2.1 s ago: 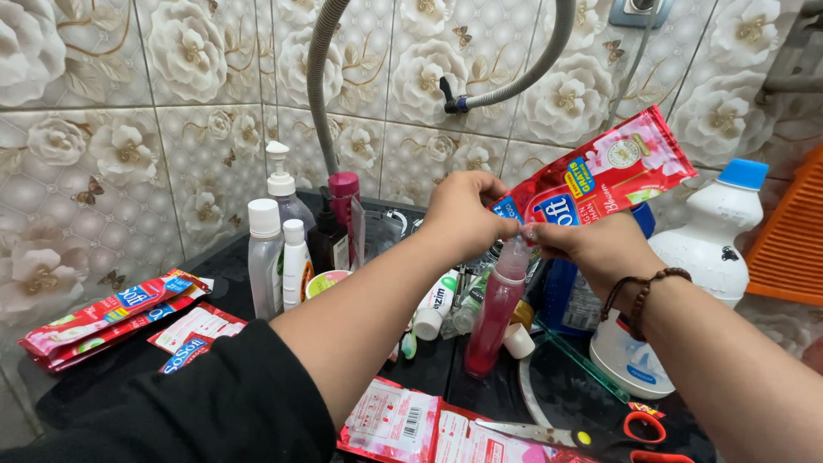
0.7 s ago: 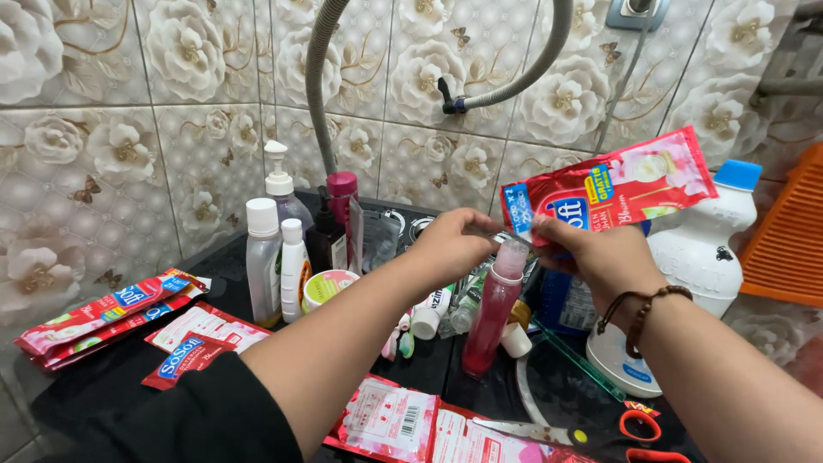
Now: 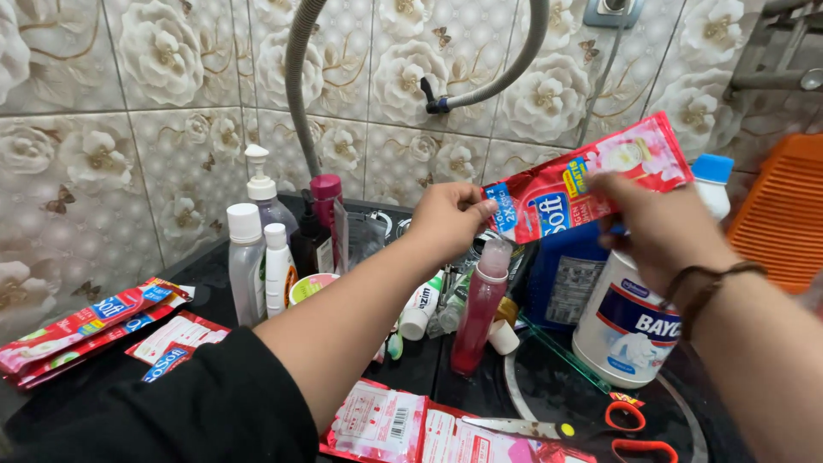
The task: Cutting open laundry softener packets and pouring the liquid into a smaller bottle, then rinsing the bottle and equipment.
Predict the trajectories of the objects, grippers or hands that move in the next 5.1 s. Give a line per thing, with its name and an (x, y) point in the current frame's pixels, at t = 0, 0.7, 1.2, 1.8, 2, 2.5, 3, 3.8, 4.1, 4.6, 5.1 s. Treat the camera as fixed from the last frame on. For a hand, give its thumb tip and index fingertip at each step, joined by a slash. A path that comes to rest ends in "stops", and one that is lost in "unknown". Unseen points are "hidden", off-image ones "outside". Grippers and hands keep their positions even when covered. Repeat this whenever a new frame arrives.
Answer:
red softener sachet: (585, 183) (607, 206) (645, 230) (728, 252) (780, 260) (813, 261) (694, 193) (676, 220) (682, 238) (650, 254) (650, 275)
left hand: (496, 205)/(491, 213) (567, 213)/(563, 245) (627, 247)/(611, 268) (736, 394)/(700, 381) (743, 354)/(712, 380) (793, 319)/(763, 357) (670, 296)/(652, 313) (642, 253)/(625, 294) (670, 258)/(644, 306) (653, 295)/(636, 302) (649, 272)/(638, 283)
right hand: (590, 184)/(600, 205) (670, 239)/(662, 244) (656, 306)/(647, 303) (738, 348)/(705, 359) (780, 354)/(734, 364) (806, 314)/(797, 343) (675, 282)/(671, 300) (672, 269)/(658, 289) (668, 263)/(639, 267) (641, 267)/(614, 273) (652, 288)/(641, 284)

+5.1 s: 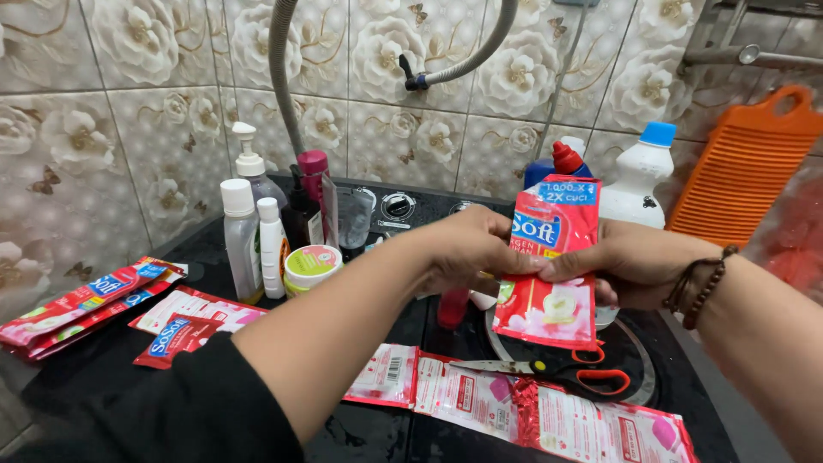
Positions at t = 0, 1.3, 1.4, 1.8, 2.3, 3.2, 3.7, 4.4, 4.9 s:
red softener sachet: (550, 260) (563, 252) (562, 251) (557, 237) (548, 232) (546, 240) (540, 239) (542, 245) (544, 245)
left hand: (544, 257)/(540, 267) (534, 231)/(546, 240) (536, 235)/(546, 240) (518, 215)/(532, 226) (507, 203)/(528, 215) (503, 205)/(518, 215) (497, 212)/(514, 226) (490, 211)/(517, 226) (488, 212)/(511, 218)
right hand: (552, 271)/(548, 267) (531, 221)/(526, 234) (525, 219)/(524, 238) (527, 210)/(549, 218) (508, 205)/(531, 217) (501, 207)/(510, 213) (499, 215)/(507, 219) (488, 216)/(503, 222) (484, 219)/(508, 217)

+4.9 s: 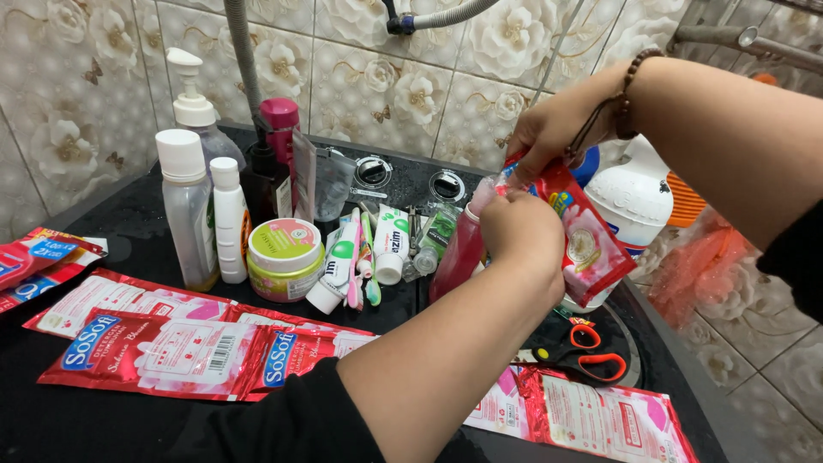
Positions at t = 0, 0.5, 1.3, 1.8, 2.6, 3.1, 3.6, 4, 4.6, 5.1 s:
red softener sachet: (574, 229) (573, 233) (502, 288) (446, 299) (55, 238) (5, 261) outside outside stops
clear bottle of pink softener: (462, 247) (462, 247) (462, 247) (462, 247) (462, 247) (462, 247) (462, 247) (462, 247) (462, 247) (457, 297)
left hand: (514, 189)/(533, 196) (499, 194)/(527, 213) (505, 225)/(509, 260) (490, 244)/(457, 262) outside outside outside (261, 344)/(240, 291) (427, 342)/(413, 306) (442, 311)/(399, 266)
right hand: (509, 196)/(532, 196) (509, 192)/(526, 202) (532, 243)/(535, 255) (496, 239)/(507, 268) (135, 195)/(138, 202) (68, 277)/(90, 254) (170, 301)/(179, 285) (368, 325)/(364, 315) (527, 351)/(519, 347) (447, 288)/(471, 258)

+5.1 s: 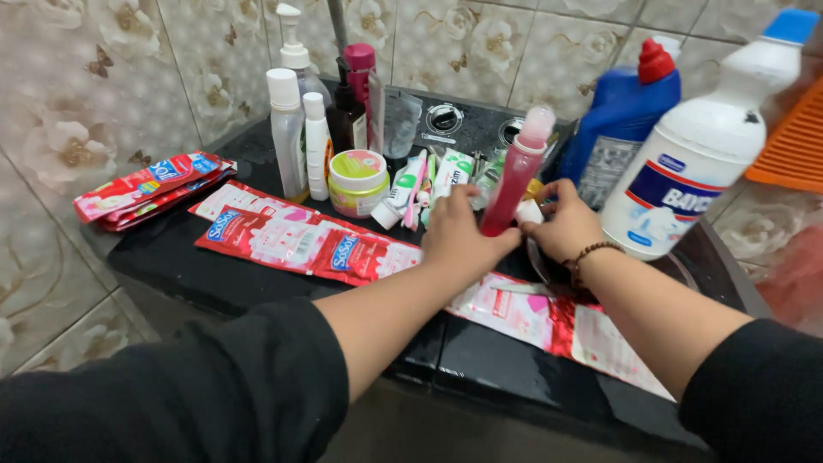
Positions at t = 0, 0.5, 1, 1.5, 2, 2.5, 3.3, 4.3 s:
clear bottle of pink softener: (514, 176) (524, 172) (524, 166) (515, 170) (516, 172) (521, 159) (532, 153) outside
white bottle cap: (529, 213) (568, 152) (554, 96) (536, 110) (537, 110) (535, 110) (560, 101) outside
left hand: (511, 233)/(470, 191) (526, 200)/(496, 165) (525, 204)/(502, 155) (518, 203)/(493, 157) (522, 202)/(496, 154) (546, 160)/(518, 145) (554, 167)/(527, 142) outside
right hand: (520, 222)/(547, 193) (560, 155)/(567, 138) (565, 97)/(551, 66) (520, 102)/(552, 98) (538, 131)/(543, 109) (534, 124)/(530, 103) (547, 124)/(570, 89) outside

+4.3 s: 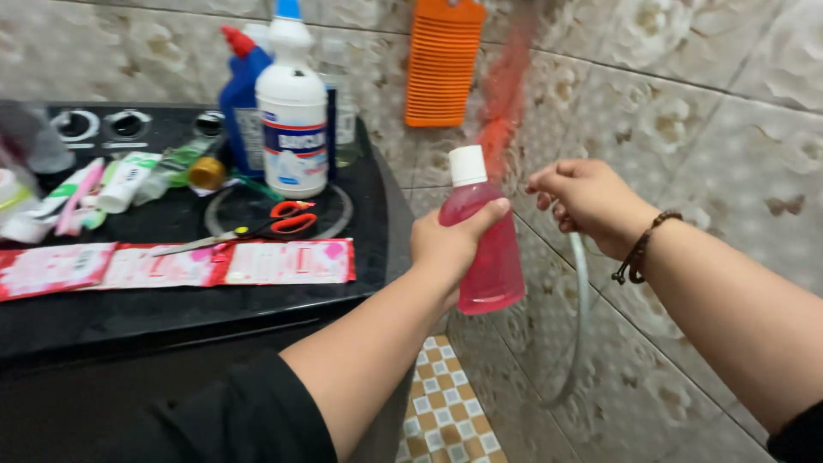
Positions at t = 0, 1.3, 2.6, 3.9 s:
clear bottle of pink softener: (482, 244) (524, 292) outside outside
white bottle cap: (467, 165) (505, 247) (545, 418) (572, 418)
left hand: (506, 206)/(494, 209) (525, 263)/(520, 270) (565, 445)/(560, 441) (556, 420)/(569, 433)
right hand: (538, 180)/(533, 192) (552, 256)/(557, 220) (573, 456)/(578, 455) outside

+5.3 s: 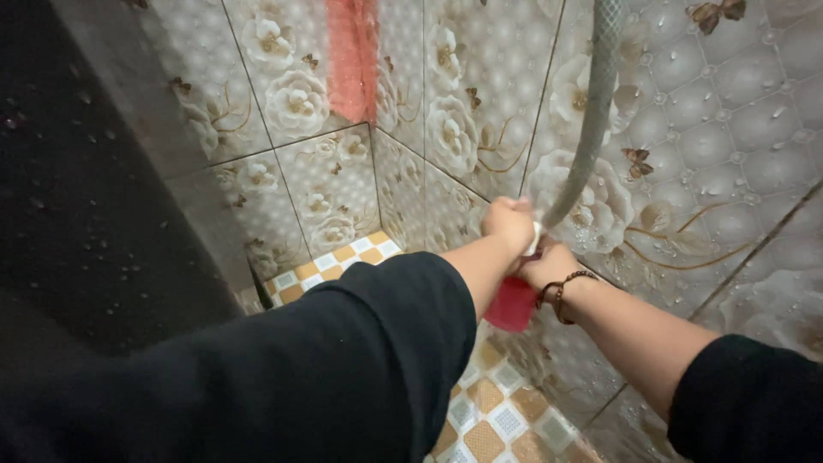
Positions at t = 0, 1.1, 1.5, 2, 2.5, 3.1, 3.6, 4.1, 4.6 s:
clear bottle of pink softener: (514, 296) (524, 273) (526, 264) (523, 257) (517, 279) (501, 295) (490, 289) (513, 289) (502, 297)
white bottle cap: (532, 237) (576, 244) (577, 236) (577, 233) (561, 226) (529, 242) (505, 227) (511, 226) (519, 235)
left hand: (535, 210)/(531, 210) (536, 263)/(526, 239) (509, 259)/(496, 256) (507, 236)/(506, 238) (491, 228)/(489, 256) (498, 245)/(497, 259) (513, 279)/(507, 264) (507, 246)/(518, 251) (515, 223)/(503, 251)
right hand: (506, 264)/(517, 243) (544, 232)/(521, 246) (547, 218)/(531, 241) (559, 215)/(542, 233) (546, 214)/(524, 231) (516, 242)/(520, 238) (503, 242)/(498, 241) (504, 250)/(503, 259) (502, 256)/(510, 258)

